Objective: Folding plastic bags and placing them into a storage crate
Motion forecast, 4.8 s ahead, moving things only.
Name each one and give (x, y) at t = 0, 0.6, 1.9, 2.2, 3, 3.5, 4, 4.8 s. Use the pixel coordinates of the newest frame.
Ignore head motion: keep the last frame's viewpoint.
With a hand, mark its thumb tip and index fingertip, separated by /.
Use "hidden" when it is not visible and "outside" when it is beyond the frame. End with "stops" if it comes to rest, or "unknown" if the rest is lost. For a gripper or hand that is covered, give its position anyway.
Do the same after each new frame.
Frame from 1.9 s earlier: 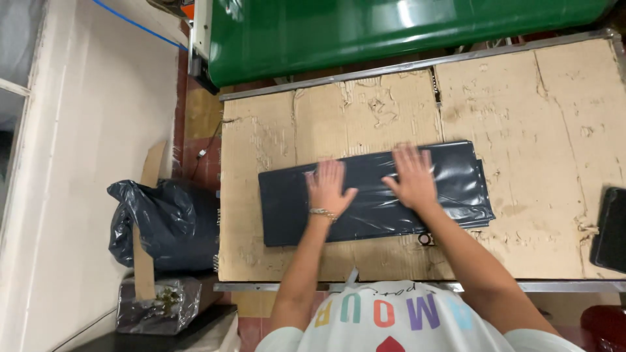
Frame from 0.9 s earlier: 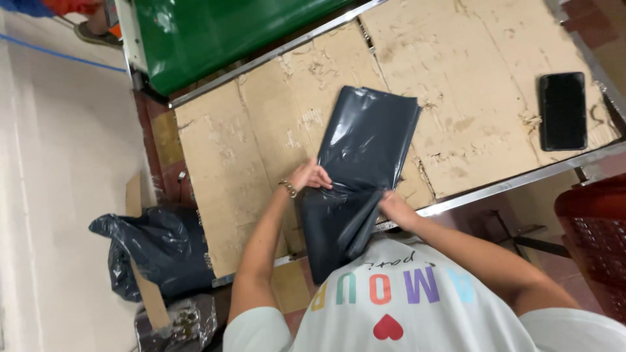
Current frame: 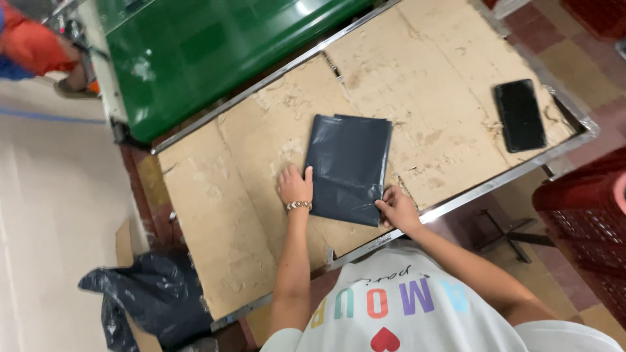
dark grey plastic bag bundle: (348, 168) (514, 191) outside outside hidden hidden hidden hidden
left hand: (310, 168)/(297, 172) (471, 200)/(461, 190) outside outside (311, 239)/(313, 235) (263, 200)/(264, 202) stops
right hand: (373, 206)/(381, 204) (509, 183)/(527, 163) outside outside (372, 141)/(381, 121) (377, 139)/(385, 117) (378, 139)/(386, 119) (370, 151)/(375, 127)

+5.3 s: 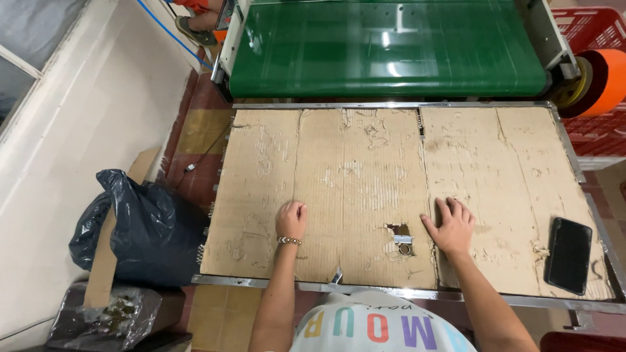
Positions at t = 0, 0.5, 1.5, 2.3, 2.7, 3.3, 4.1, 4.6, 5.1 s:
dark grey plastic bag bundle: outside outside outside (349, 45) (349, 92) (330, 146) (350, 134) (354, 163) (370, 147)
left hand: (304, 206)/(303, 209) (305, 207)/(303, 209) (342, 127)/(342, 130) (318, 124)/(322, 132) (293, 195)/(291, 198) (256, 83)/(259, 103) (257, 219)/(256, 225) (255, 264)/(253, 269) (321, 245)/(312, 218)
right hand: (422, 216)/(437, 199) (427, 214)/(440, 200) (436, 217)/(442, 205) (436, 216)/(443, 206) (415, 186)/(442, 163) (458, 210)/(452, 206) (450, 209)/(463, 193) (456, 265)/(465, 246) (401, 252)/(405, 225)

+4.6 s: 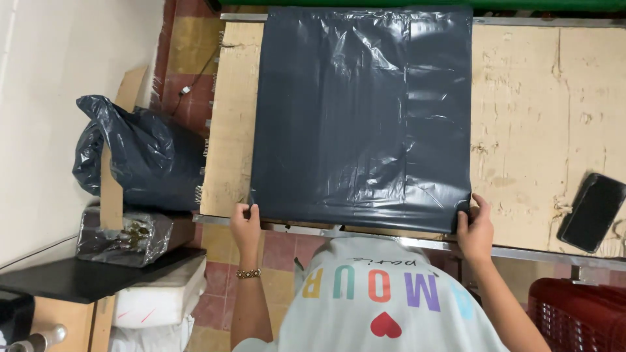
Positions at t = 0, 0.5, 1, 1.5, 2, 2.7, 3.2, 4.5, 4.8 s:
dark grey plastic bag bundle: (362, 117) (370, 115) (370, 121) (368, 129) (374, 124) (363, 147) (361, 153) (355, 146) (361, 148)
left hand: (253, 205)/(251, 210) (321, 190)/(313, 161) (335, 111)/(325, 83) (367, 113)/(365, 84) (332, 93)/(326, 67) (291, 74)/(282, 56) (275, 73)/(274, 70) (313, 154)/(302, 131) (372, 146)/(373, 120)
right hand: (460, 214)/(474, 196) (405, 200)/(413, 172) (403, 117)/(426, 90) (442, 51)/(480, 38) (469, 54)/(476, 49) (446, 86)/(437, 71) (450, 88)/(451, 78) (393, 173)/(405, 144) (360, 140)/(371, 114)

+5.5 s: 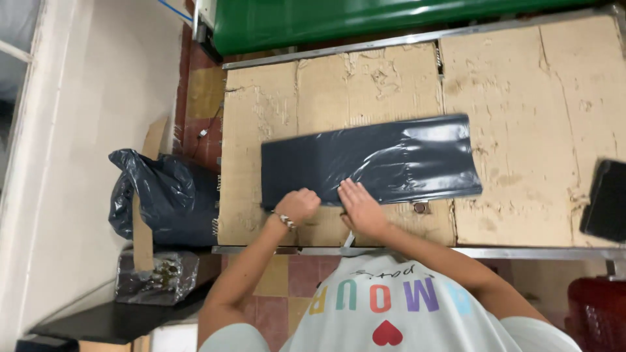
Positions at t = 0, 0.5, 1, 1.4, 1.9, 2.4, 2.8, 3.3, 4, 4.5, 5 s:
dark grey plastic bag bundle: (370, 163) (389, 178) (404, 166) (408, 170) (619, 287) outside outside outside outside hidden hidden
left hand: (317, 205)/(313, 205) (333, 152)/(346, 180) (347, 166)/(342, 172) (378, 146)/(368, 136) (575, 272)/(570, 261) outside outside outside (515, 307)/(519, 288) (358, 240)/(359, 231) (308, 169)/(307, 163)
right hand: (342, 218)/(337, 188) (392, 202)/(387, 210) (406, 208)/(411, 205) (407, 216)/(417, 215) (578, 263)/(607, 251) outside outside outside outside (428, 164)/(446, 148) (430, 160)/(447, 145)

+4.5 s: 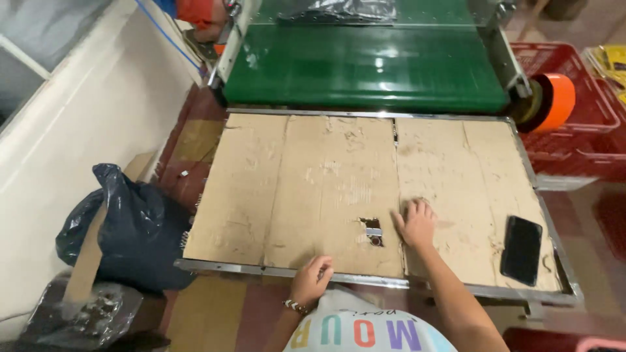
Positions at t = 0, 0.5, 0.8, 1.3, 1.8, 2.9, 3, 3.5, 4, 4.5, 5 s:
left hand: (330, 268)/(332, 261) (292, 203)/(292, 199) (291, 199)/(289, 199) (291, 200)/(290, 201) (291, 201)/(290, 201) (292, 201)/(290, 201) (292, 201)/(290, 201) (292, 202)/(290, 202) (297, 192)/(296, 191) (323, 139)/(323, 142) (309, 116)/(322, 121)
right hand: (393, 211)/(407, 202) (395, 211)/(408, 201) (391, 202)/(405, 198) (387, 202)/(403, 187) stops

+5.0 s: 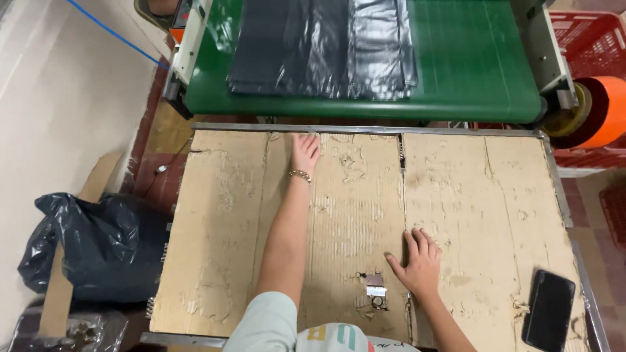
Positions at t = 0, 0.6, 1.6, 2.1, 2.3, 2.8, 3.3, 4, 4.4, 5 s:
dark grey plastic bag bundle: (325, 47) (310, 148) (304, 210) (306, 223) (304, 227) (314, 263) (323, 236) (331, 217) (324, 237) (309, 252)
left hand: (291, 134)/(308, 134) (276, 188)/(276, 188) (222, 121)/(214, 106) (220, 276)/(215, 281) (223, 269)/(212, 268) (242, 298)/(228, 287) (340, 251)/(330, 222) (340, 213)/(332, 186) (276, 196)/(268, 183) (212, 193)/(217, 178)
right hand: (387, 255)/(406, 233) (407, 230)/(419, 214) (428, 193)/(426, 193) (441, 259)/(440, 257) (436, 246)/(422, 245) (436, 309)/(451, 289) (373, 198)/(380, 205) (393, 140)/(401, 131) (415, 195)/(419, 194) (409, 228)/(402, 206)

